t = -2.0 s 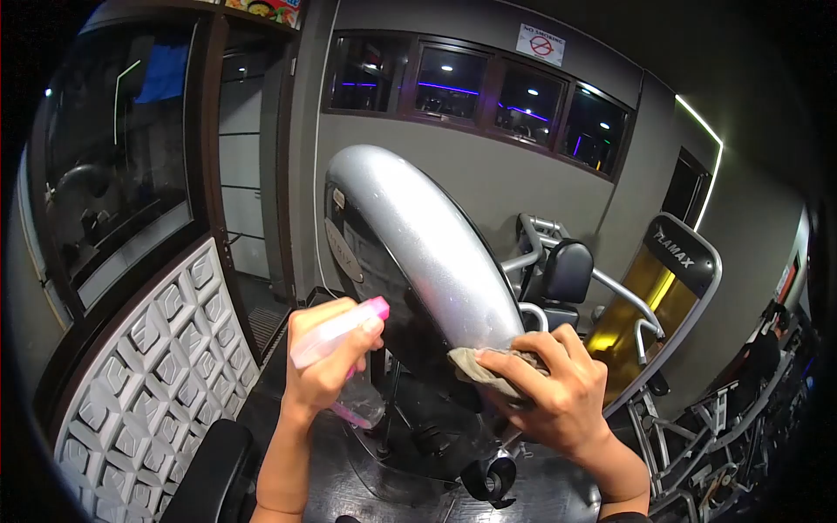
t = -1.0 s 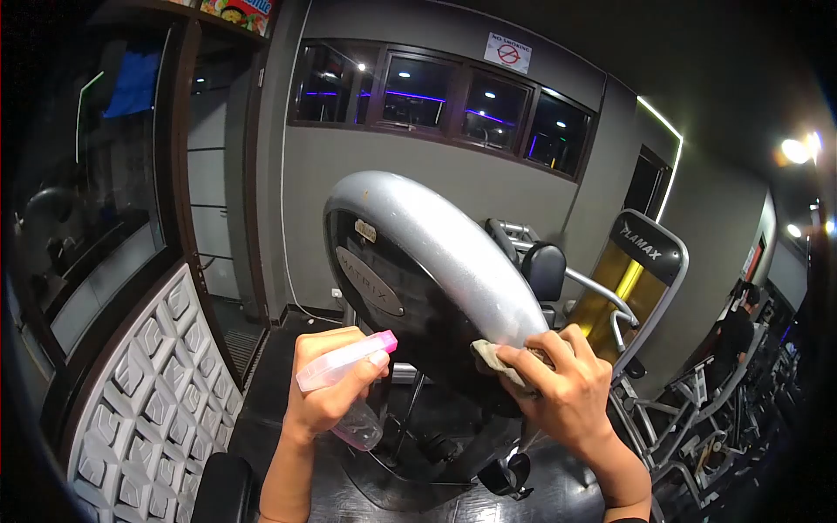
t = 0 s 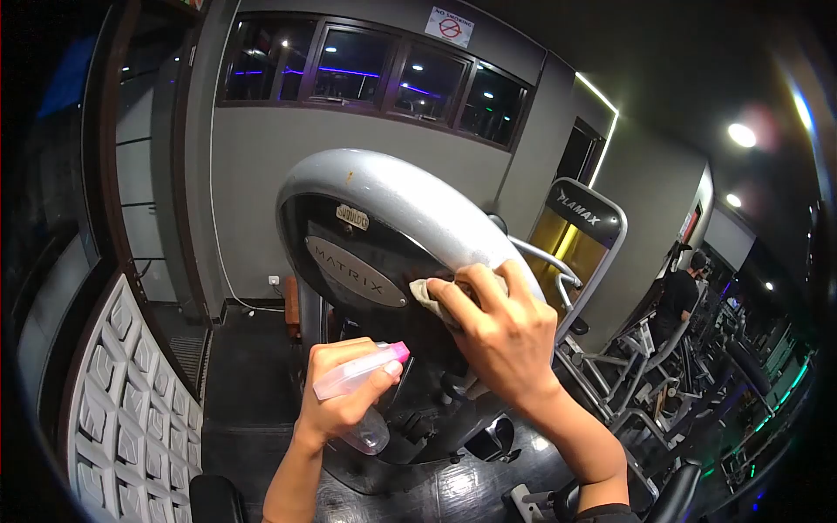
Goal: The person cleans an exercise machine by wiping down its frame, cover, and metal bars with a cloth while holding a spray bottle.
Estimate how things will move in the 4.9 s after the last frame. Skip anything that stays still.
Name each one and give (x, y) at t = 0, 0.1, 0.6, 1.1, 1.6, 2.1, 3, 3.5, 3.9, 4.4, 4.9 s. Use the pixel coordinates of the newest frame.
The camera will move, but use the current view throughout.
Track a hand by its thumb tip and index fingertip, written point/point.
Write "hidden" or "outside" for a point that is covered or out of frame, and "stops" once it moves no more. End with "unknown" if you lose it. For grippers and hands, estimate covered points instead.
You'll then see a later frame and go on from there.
clear spray bottle with pink nozzle: (360, 396) (354, 394) (340, 390) (319, 386) (329, 383) (312, 377) (283, 390) (267, 390) (302, 350) (305, 292) (296, 264)
gray-green cleaning cloth: (435, 297) (436, 315) (470, 322) (497, 374) (431, 352) (443, 365) (367, 324) (434, 346) (389, 307) (410, 295) (465, 313)
left hand: (391, 369)/(392, 372) (383, 369)/(384, 372) (370, 365)/(371, 375) (347, 365)/(349, 375) (360, 363)/(360, 372) (338, 356)/(341, 369) (308, 370)/(311, 381) (288, 374)/(294, 380) (329, 336)/(332, 341) (326, 282)/(335, 293) (318, 254)/(324, 269)
right hand: (456, 308)/(440, 283) (462, 330)/(448, 304) (477, 337)/(461, 313) (494, 392)/(487, 368) (438, 368)/(430, 338) (453, 375)/(442, 352) (387, 329)/(380, 315) (452, 353)/(439, 329) (400, 323)/(380, 295) (424, 306)/(411, 269) (465, 303)/(480, 286)

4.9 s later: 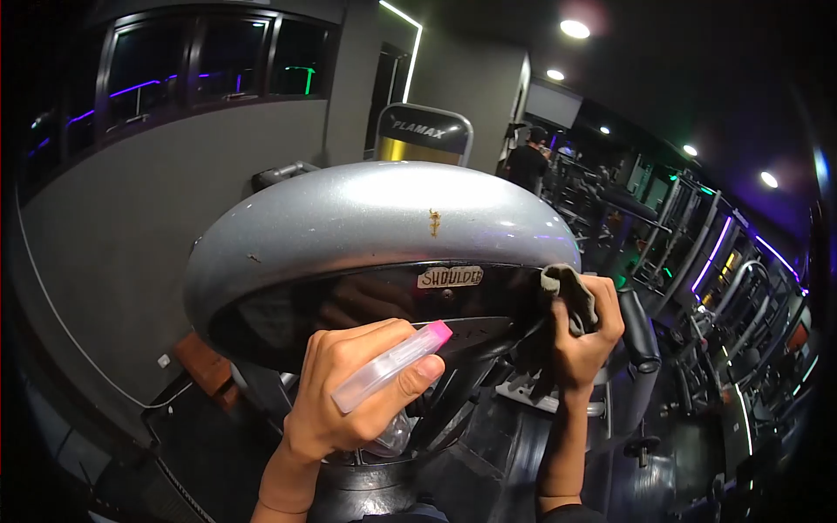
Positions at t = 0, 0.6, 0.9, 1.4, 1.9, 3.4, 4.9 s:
clear spray bottle with pink nozzle: (385, 390) (338, 377) (315, 351) (302, 285) (267, 283) (240, 334) (292, 425)
gray-green cleaning cloth: (568, 301) (581, 270) (516, 225) (523, 173) (507, 191) (351, 285) (447, 380)
left hand: (441, 358)/(415, 363) (389, 344)/(368, 358) (377, 275)/(361, 323) (397, 161)/(376, 247) (320, 161)/(339, 225) (246, 259)/(300, 282) (293, 399)/(316, 394)
right hand: (556, 293)/(568, 273) (566, 261)/(578, 237) (493, 221)/(504, 188) (509, 168)/(504, 158) (510, 212)/(488, 162) (370, 300)/(354, 250) (427, 375)/(447, 359)

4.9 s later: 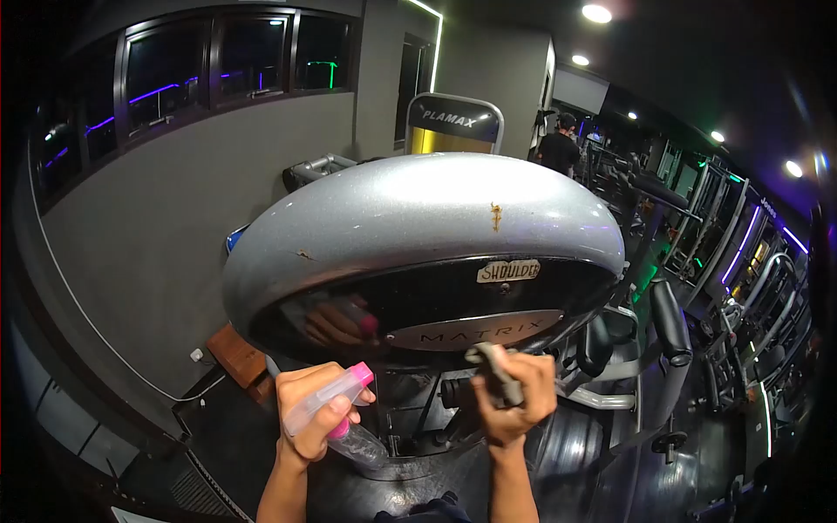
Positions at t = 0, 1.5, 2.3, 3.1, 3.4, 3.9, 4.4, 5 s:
clear spray bottle with pink nozzle: (340, 422) (349, 471) (235, 415) (233, 364) (234, 362) (228, 363) (214, 352) (206, 328)
gray-green cleaning cloth: (494, 373) (452, 433) (341, 390) (433, 388) (333, 368) (313, 348) (294, 320) (273, 279)
left hand: (342, 396)/(364, 390) (344, 443)/(355, 432) (240, 404)/(264, 396) (225, 338)/(263, 349) (226, 341)/(266, 348) (223, 333)/(259, 347) (199, 298)/(251, 318) (197, 270)/(243, 310)
right hand: (474, 367)/(495, 352) (452, 411)/(468, 398) (334, 389)/(334, 370) (423, 374)/(442, 358) (322, 363)/(326, 343) (316, 356)/(304, 320) (306, 320)/(293, 287) (286, 285)/(275, 253)

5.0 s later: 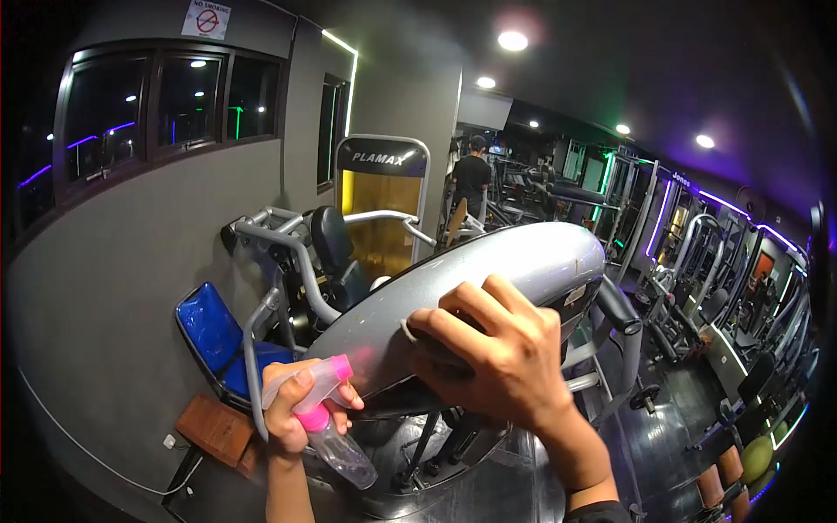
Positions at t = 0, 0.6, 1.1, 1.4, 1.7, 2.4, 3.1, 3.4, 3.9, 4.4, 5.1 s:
clear spray bottle with pink nozzle: (318, 422) (313, 424) (312, 425) (309, 429) (312, 431) (314, 441) (317, 443) (319, 449) (322, 454) (353, 484) (370, 500)
gray-green cleaning cloth: (429, 346) (365, 309) (481, 336) (439, 398) (476, 322) (464, 360) (454, 387) (455, 400) (399, 420) (401, 434) (453, 422)
left hand: (294, 363)/(343, 389) (294, 373)/(338, 385) (290, 375)/(331, 385) (286, 388)/(328, 392) (283, 391)/(330, 397) (287, 397)/(331, 406) (292, 412)/(330, 414) (297, 417)/(328, 421) (303, 428)/(332, 428) (340, 467)/(351, 456) (353, 477)/(366, 466)
right hand: (437, 349)/(434, 323) (378, 311)/(381, 279) (345, 320)/(340, 302) (425, 336)/(411, 312) (450, 340)/(445, 320) (450, 375)/(474, 335) (443, 400)/(458, 373) (450, 408)/(463, 388) (399, 430)/(401, 414) (393, 439)/(402, 421) (440, 427)/(464, 408)

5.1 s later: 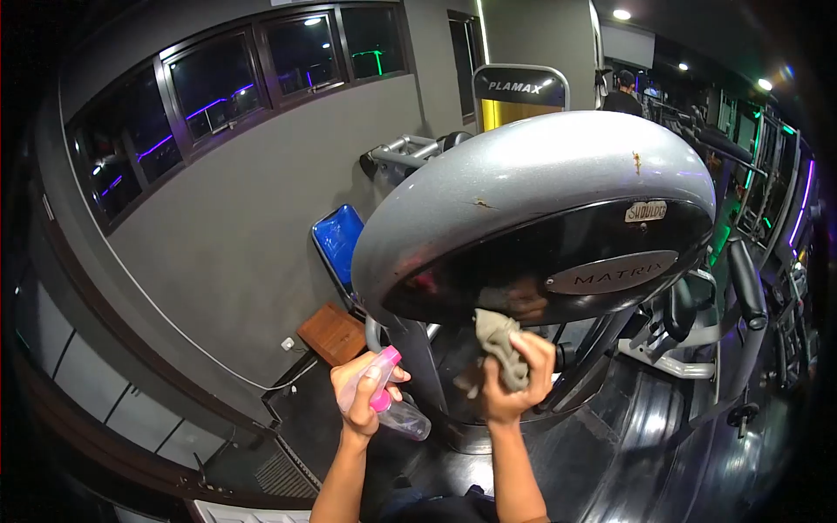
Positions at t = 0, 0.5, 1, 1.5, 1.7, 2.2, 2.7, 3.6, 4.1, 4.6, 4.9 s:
clear spray bottle with pink nozzle: (383, 399) (337, 379) (327, 357) (321, 346) (314, 342) (314, 343) (308, 343) (297, 341) (292, 340) (309, 346) (319, 354)
gray-green cleaning cloth: (498, 348) (411, 342) (393, 335) (396, 323) (415, 310) (359, 280) (345, 284) (364, 285) (348, 321) (388, 349) (391, 342)
left hand: (371, 368)/(399, 367) (325, 348)/(358, 354) (323, 328)/(352, 342) (315, 319)/(351, 334) (307, 315)/(343, 330) (308, 315)/(343, 330) (301, 317)/(335, 331) (292, 315)/(323, 329) (285, 314)/(315, 326) (304, 319)/(331, 332) (313, 324)/(338, 338)
right hand: (485, 350)/(512, 335) (412, 343)/(416, 325) (386, 330)/(400, 314) (391, 314)/(395, 299) (421, 301)/(414, 277) (381, 281)/(375, 259) (359, 252)/(367, 257) (370, 239)/(377, 231) (354, 332)/(353, 320) (387, 340)/(386, 333) (415, 322)/(424, 319)

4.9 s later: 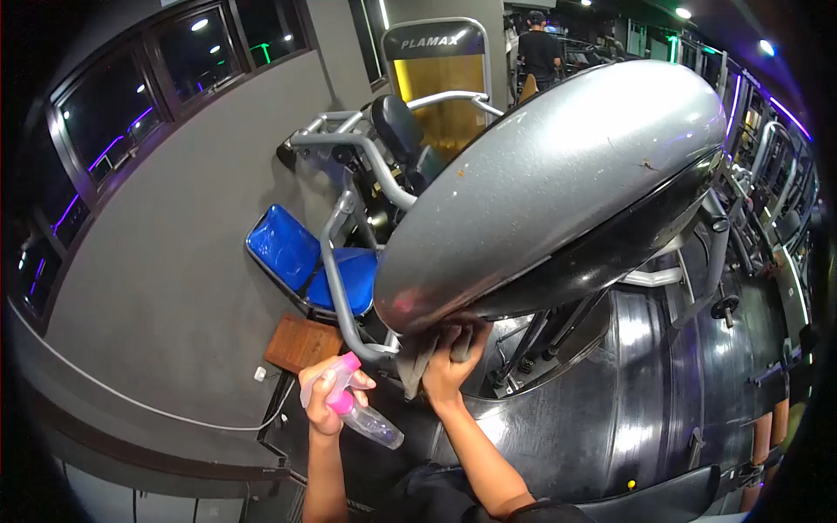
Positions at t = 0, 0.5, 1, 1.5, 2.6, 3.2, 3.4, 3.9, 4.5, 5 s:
clear spray bottle with pink nozzle: (347, 403) (370, 439) (362, 445) (360, 448) (375, 434) (377, 443) (379, 446) (384, 447) (381, 450) (373, 447)
gray-green cleaning cloth: (425, 353) (433, 349) (432, 362) (422, 361) (435, 360) (438, 352) (441, 371) (440, 369) (431, 374) (411, 362)
left hand: (325, 370)/(358, 372) (345, 409)/(375, 404) (344, 419)/(372, 414) (341, 425)/(371, 422) (362, 408)/(387, 412) (363, 419)/(389, 422) (365, 421)/(390, 425) (371, 423)/(395, 425) (370, 427)/(390, 427) (360, 425)/(382, 428)
right hand: (446, 320)/(453, 313) (446, 313)/(448, 303) (424, 351)/(426, 343) (420, 359)/(412, 344) (439, 346)/(441, 336) (446, 327)/(448, 315) (449, 342)/(451, 336) (444, 359)/(454, 339) (443, 374)/(438, 351) (420, 359)/(408, 345)

